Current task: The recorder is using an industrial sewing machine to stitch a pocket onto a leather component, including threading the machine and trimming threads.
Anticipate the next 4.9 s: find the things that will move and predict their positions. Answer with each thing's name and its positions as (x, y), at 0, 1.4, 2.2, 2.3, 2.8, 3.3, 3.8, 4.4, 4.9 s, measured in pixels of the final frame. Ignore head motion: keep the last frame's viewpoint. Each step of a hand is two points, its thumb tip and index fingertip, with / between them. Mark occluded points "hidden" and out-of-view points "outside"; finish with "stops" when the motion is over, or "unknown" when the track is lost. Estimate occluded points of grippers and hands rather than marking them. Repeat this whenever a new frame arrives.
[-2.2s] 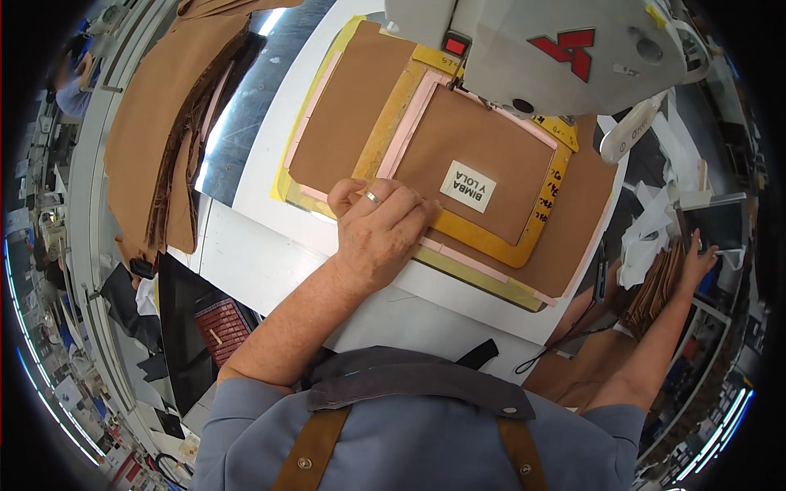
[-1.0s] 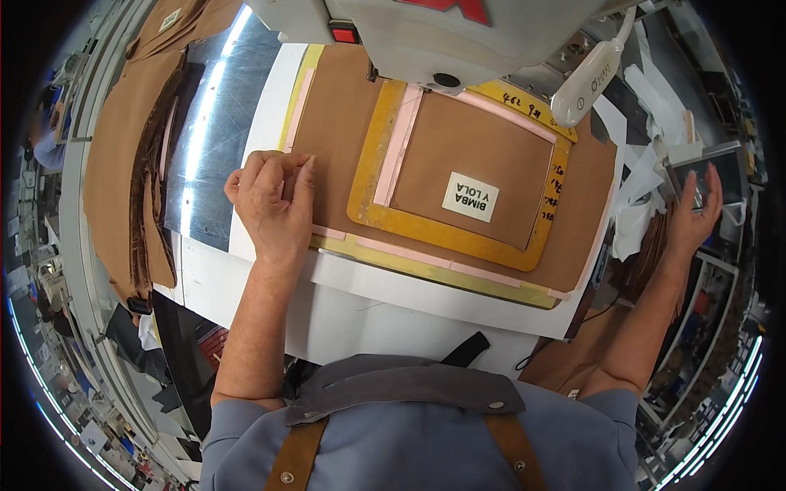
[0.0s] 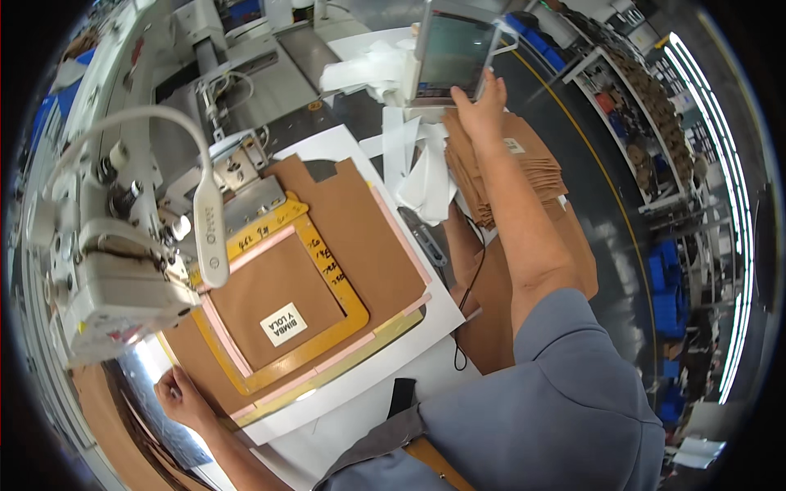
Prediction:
left hand: (173, 369)/(178, 374) (183, 369)/(186, 376) (212, 371)/(200, 350) (255, 355)/(233, 329) (275, 334)/(225, 301) (165, 319)/(150, 322) (172, 316)/(166, 312) (173, 325)/(169, 321) (244, 323)/(219, 299)
right hand: (452, 90)/(484, 70) (462, 73)/(495, 56) (353, 172)/(345, 157) (300, 242)/(288, 224) (245, 309)/(220, 290) stops

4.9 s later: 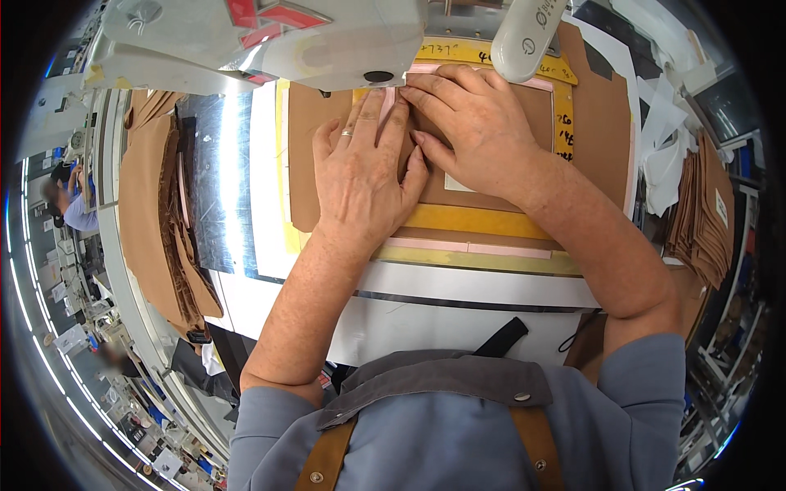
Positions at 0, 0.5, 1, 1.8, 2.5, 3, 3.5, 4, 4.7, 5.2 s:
brown fabric panel with labeled pocket: (461, 142) (461, 142) (460, 142) (459, 141) (458, 147) (458, 146) (457, 146) (450, 145) (409, 134) (373, 131)
left hand: (414, 148)/(401, 102) (415, 150)/(400, 98) (417, 148)/(402, 95) (415, 149)/(392, 100) (413, 157)/(393, 106) (410, 150)/(392, 97) (410, 149)/(390, 98) (399, 145)/(385, 95) (343, 142)/(338, 96) (306, 140)/(303, 100)
right hand: (421, 134)/(410, 91) (426, 137)/(419, 92) (428, 140)/(419, 91) (430, 140)/(419, 93) (428, 149)/(419, 100) (424, 148)/(416, 99) (425, 148)/(416, 100) (423, 149)/(414, 101) (457, 157)/(464, 105) (433, 155)/(443, 98)

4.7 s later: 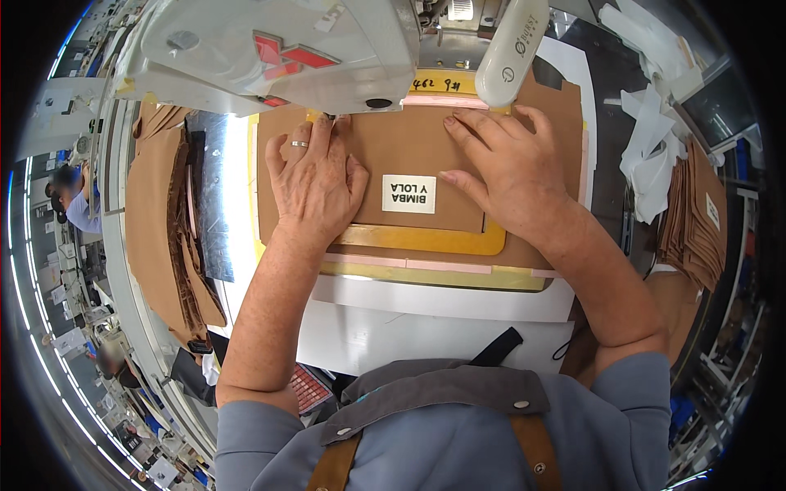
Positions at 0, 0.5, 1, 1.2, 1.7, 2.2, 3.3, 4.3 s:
brown fabric panel with labeled pocket: (408, 153) (375, 151) (345, 150) (336, 150) (336, 151) (333, 157) (329, 170) (323, 160)
left hand: (347, 160)/(342, 117) (312, 158)/(310, 120) (283, 159)/(283, 124) (274, 160)/(276, 126) (337, 157)/(348, 121) (377, 148)/(396, 118) (386, 150)/(395, 116) (378, 215)/(381, 205)
right hand: (452, 175)/(458, 126) (430, 173)/(440, 120) (406, 174)/(415, 125) (394, 175)/(404, 127) (395, 175)/(400, 124) (408, 198)/(399, 180) (407, 222)/(405, 216) (423, 192)/(416, 182)

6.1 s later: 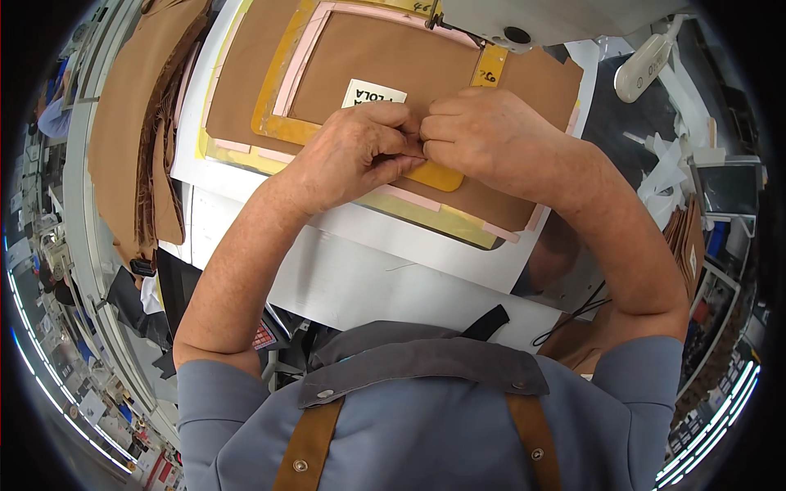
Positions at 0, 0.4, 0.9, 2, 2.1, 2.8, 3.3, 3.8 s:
left hand: (414, 166)/(420, 154) (407, 162)/(415, 151) (410, 163)/(421, 153) (406, 170)/(420, 154) (406, 169)/(420, 154) (395, 167)/(420, 148) (401, 167)/(425, 144) (404, 161)/(428, 154)
right hand: (449, 156)/(448, 156) (450, 157)/(444, 154) (457, 161)/(449, 156) (468, 170)/(462, 161) (468, 167)/(461, 157) (465, 170)/(458, 151) (462, 160)/(458, 128) (461, 156)/(463, 121)

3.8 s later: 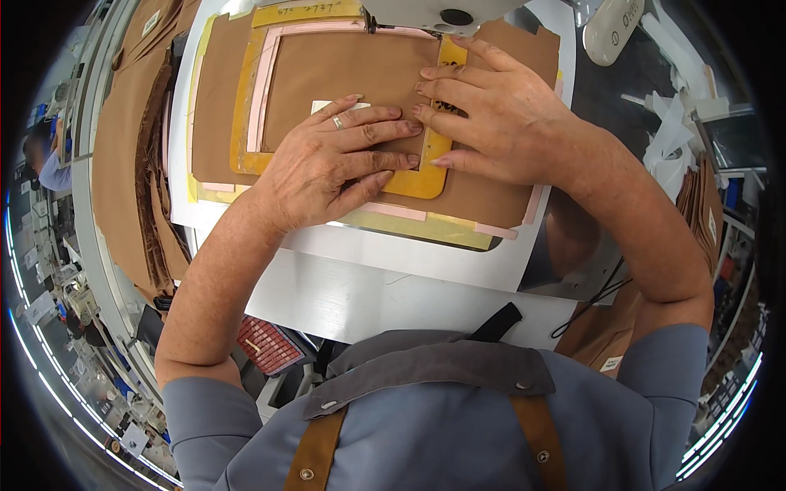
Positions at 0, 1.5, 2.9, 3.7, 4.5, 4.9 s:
brown fabric panel with labeled pocket: (349, 81) (347, 82) (353, 82) (352, 78) (356, 44) (318, 32)
left hand: (383, 173)/(407, 160) (371, 135)/(394, 77) (415, 115)/(422, 95) (414, 111)/(430, 70) (415, 83)/(429, 61) (402, 85)/(419, 57)
right hand: (441, 156)/(436, 119) (430, 185)/(427, 171) (431, 204)/(425, 175) (429, 202)/(428, 174) (433, 151)/(435, 123) (439, 123)/(437, 86)

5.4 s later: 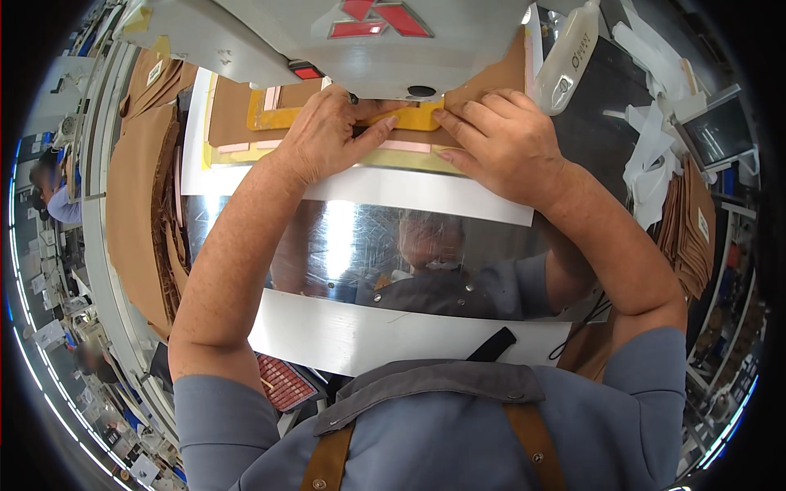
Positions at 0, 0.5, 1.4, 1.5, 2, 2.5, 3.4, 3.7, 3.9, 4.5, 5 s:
brown fabric panel with labeled pocket: (301, 96) (372, 103) (459, 71) (451, 50) (477, 59) (495, 74) (543, 201) (528, 243) (501, 263) (493, 261) (494, 269)
left hand: (389, 126)/(388, 104) (388, 110)/(376, 103) (307, 209)/(297, 178) (315, 215)/(305, 184) (341, 173)/(328, 139) (353, 139)/(351, 118) (413, 234)/(448, 201) (419, 311)/(449, 263) (402, 328)/(426, 302) (392, 323)/(413, 313) (413, 327)/(417, 317)
right hand: (452, 157)/(443, 119) (488, 172)/(487, 143) (554, 133)/(569, 104) (566, 130)/(588, 103) (577, 140)/(596, 117) (573, 133)/(593, 117) (552, 311)/(584, 284) (563, 328)/(578, 315) (577, 323)/(586, 314) (585, 300)/(582, 295) (589, 300)/(593, 288)

